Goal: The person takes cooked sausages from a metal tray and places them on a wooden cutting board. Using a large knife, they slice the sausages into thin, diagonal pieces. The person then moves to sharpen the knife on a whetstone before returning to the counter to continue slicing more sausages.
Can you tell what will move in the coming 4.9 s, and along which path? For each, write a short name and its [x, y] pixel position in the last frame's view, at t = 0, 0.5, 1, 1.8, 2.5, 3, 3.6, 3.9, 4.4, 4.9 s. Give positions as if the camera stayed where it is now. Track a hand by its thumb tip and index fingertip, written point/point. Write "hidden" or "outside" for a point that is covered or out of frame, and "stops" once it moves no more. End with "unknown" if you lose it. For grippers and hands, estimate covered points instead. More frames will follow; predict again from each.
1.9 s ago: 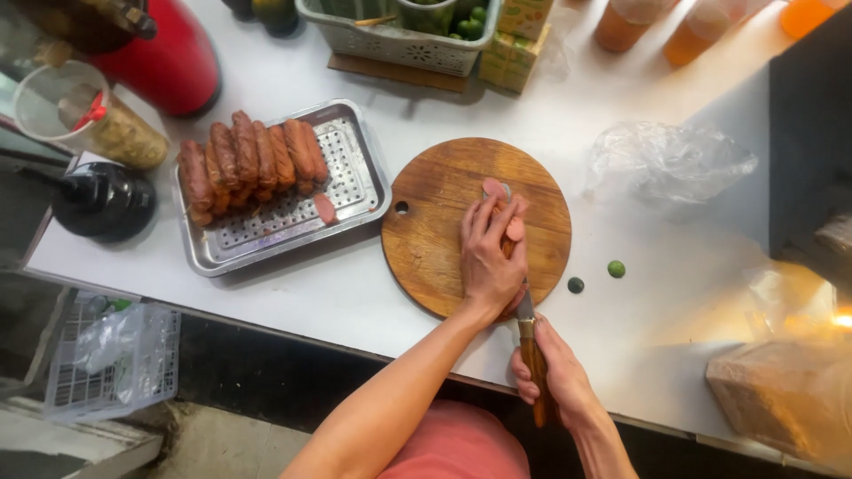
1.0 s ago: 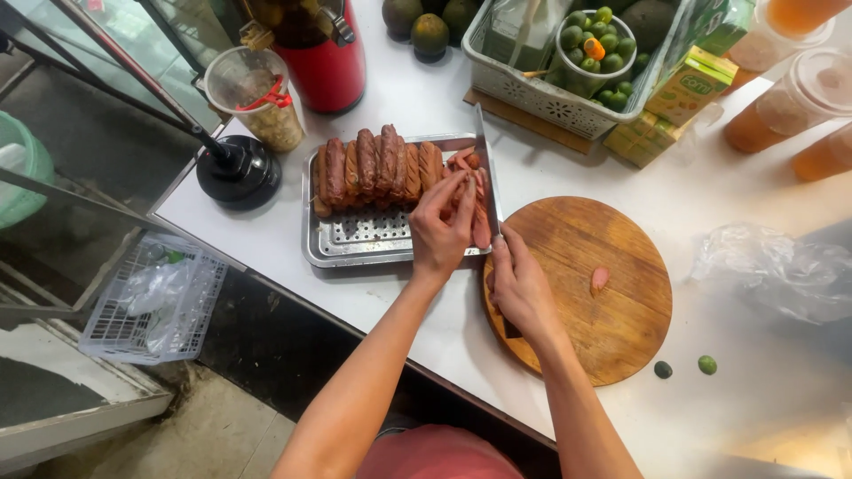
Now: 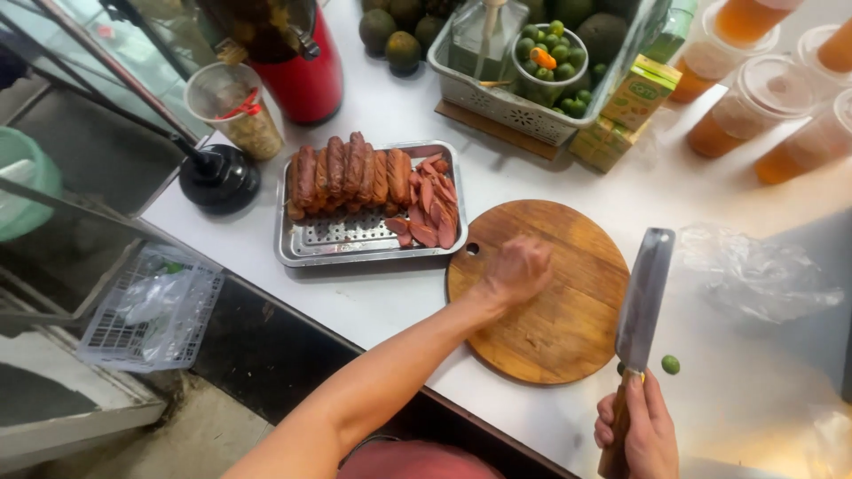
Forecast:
large knife with wooden handle: [639, 333] [347, 282] [18, 225] outside outside outside outside outside outside outside
single sausage slice: [434, 241] [365, 220] hidden hidden hidden hidden hidden hidden hidden hidden
left hand: [540, 253]/[550, 252] [379, 210]/[382, 193] outside outside outside outside outside outside outside outside

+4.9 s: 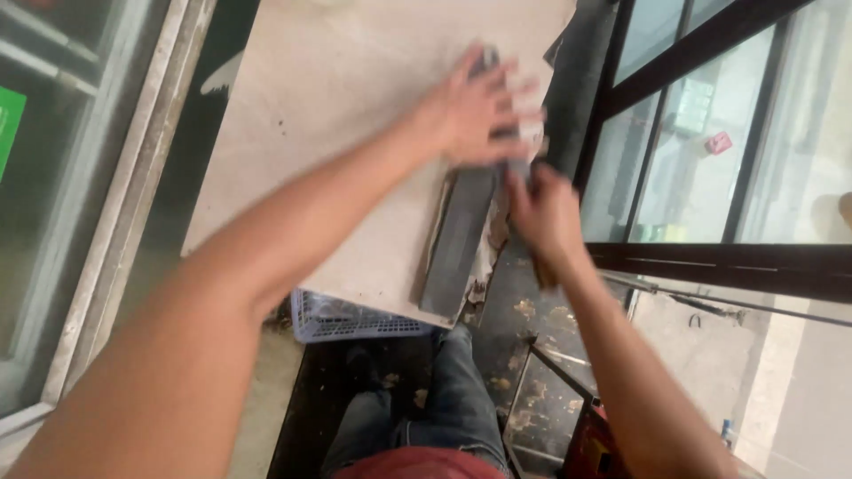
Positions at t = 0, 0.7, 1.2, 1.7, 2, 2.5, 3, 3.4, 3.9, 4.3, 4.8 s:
large knife with wooden handle: [516, 157] [508, 403] [510, 206] [507, 359] [522, 111] [507, 439] [560, 97] [616, 388] outside outside outside
left hand: [537, 161]/[546, 119] [516, 431]/[536, 361] [501, 242]/[507, 183] [524, 385]/[539, 317] [545, 96]/[552, 41] outside/[526, 403] [527, 71]/[550, 15] [487, 356]/[500, 354] outside outside outside
right hand: [514, 184]/[533, 212] [513, 421]/[509, 432] [538, 261]/[521, 208] [506, 383]/[519, 415] [534, 144]/[533, 140] [509, 471]/[502, 471] [548, 111]/[569, 149] [593, 414]/[569, 438] outside outside outside

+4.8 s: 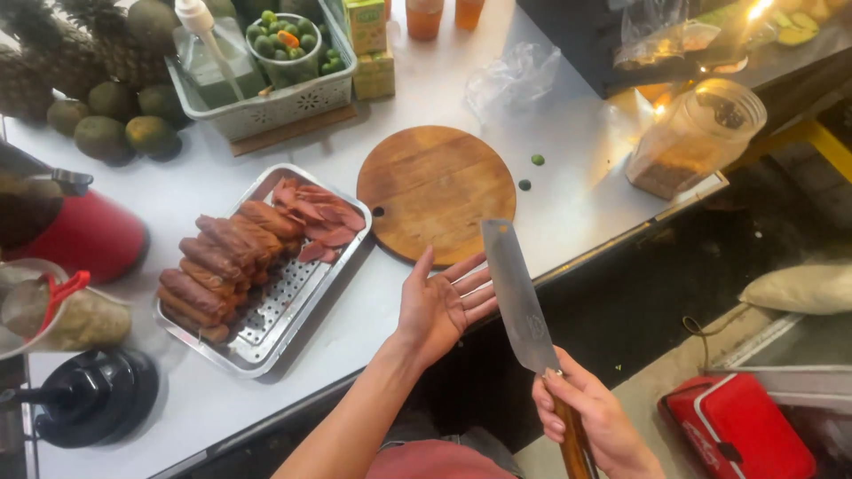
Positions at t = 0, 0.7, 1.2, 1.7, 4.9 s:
large knife with wooden handle: [530, 333] [511, 196] [485, 188] [484, 199] hidden
cooked sausage: hidden hidden hidden [282, 196] [421, 186]
left hand: [435, 246]/[489, 255] [257, 213]/[250, 225] [253, 203]/[244, 219] [298, 187]/[278, 190] [234, 226]/[216, 235]
right hand: [545, 375]/[526, 361] [544, 220]/[529, 222] [510, 212]/[496, 210] [509, 220]/[498, 225] unknown

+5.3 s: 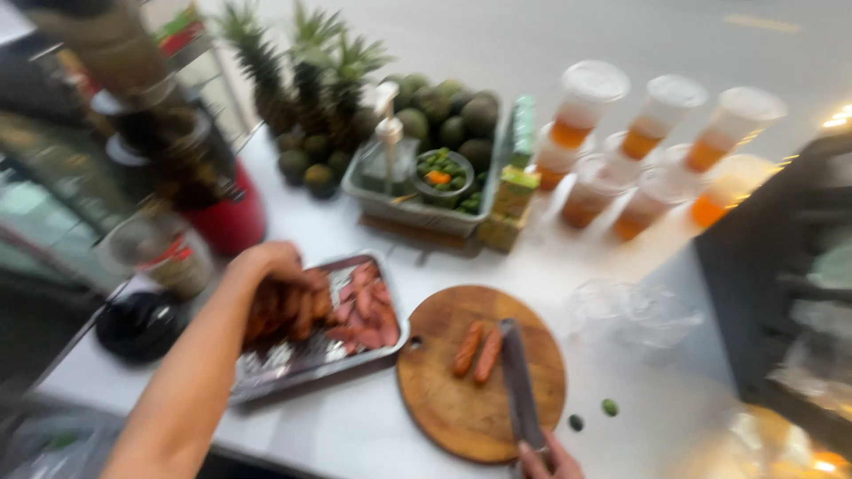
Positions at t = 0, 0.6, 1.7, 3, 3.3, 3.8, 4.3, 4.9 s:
browned sausage: hidden hidden [241, 378] [267, 374] stops
browned sausage: hidden hidden [319, 297] [319, 297] [325, 308] [313, 311] [258, 361] [267, 357]
left hand: [325, 287]/[291, 285] [327, 287]/[304, 279] [317, 322]/[299, 310] [444, 372]/[430, 346] [319, 280]/[318, 275] [322, 288]/[318, 293] [220, 366]/[211, 369] [423, 359]/[419, 352]
right hand: [522, 446]/[524, 435] [517, 439]/[515, 442] [521, 441]/[522, 443] [517, 447]/[514, 445] [518, 449]/[514, 439] [522, 447]/[518, 442] [521, 442]/[521, 449] [517, 448]/[516, 456]

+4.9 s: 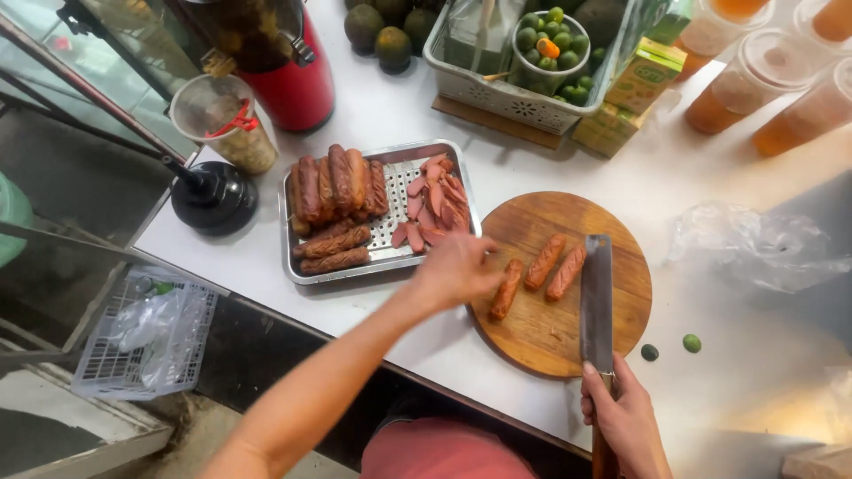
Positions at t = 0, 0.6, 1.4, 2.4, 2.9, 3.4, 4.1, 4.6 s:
large knife with wooden handle: [598, 333] [597, 332] [595, 333] [649, 334] [593, 335] [594, 312] [597, 315] [592, 297]
cooked sausage: [566, 271] [566, 271] [566, 271] [575, 297] stops
cooked sausage: [358, 178] [362, 187] [411, 189] [500, 252] stops
left hand: [498, 265]/[493, 257] [364, 218]/[367, 162] [416, 220]/[424, 144] [582, 307]/[583, 285] [577, 301]/[583, 279] [571, 304]/[580, 281] stops
right hand: [585, 366]/[581, 373] [588, 369]/[582, 366] [586, 367]/[582, 371] [633, 391]/[640, 352] [599, 380]/[592, 354] [600, 365]/[592, 341] [606, 367]/[593, 345] [599, 343]/[589, 326]

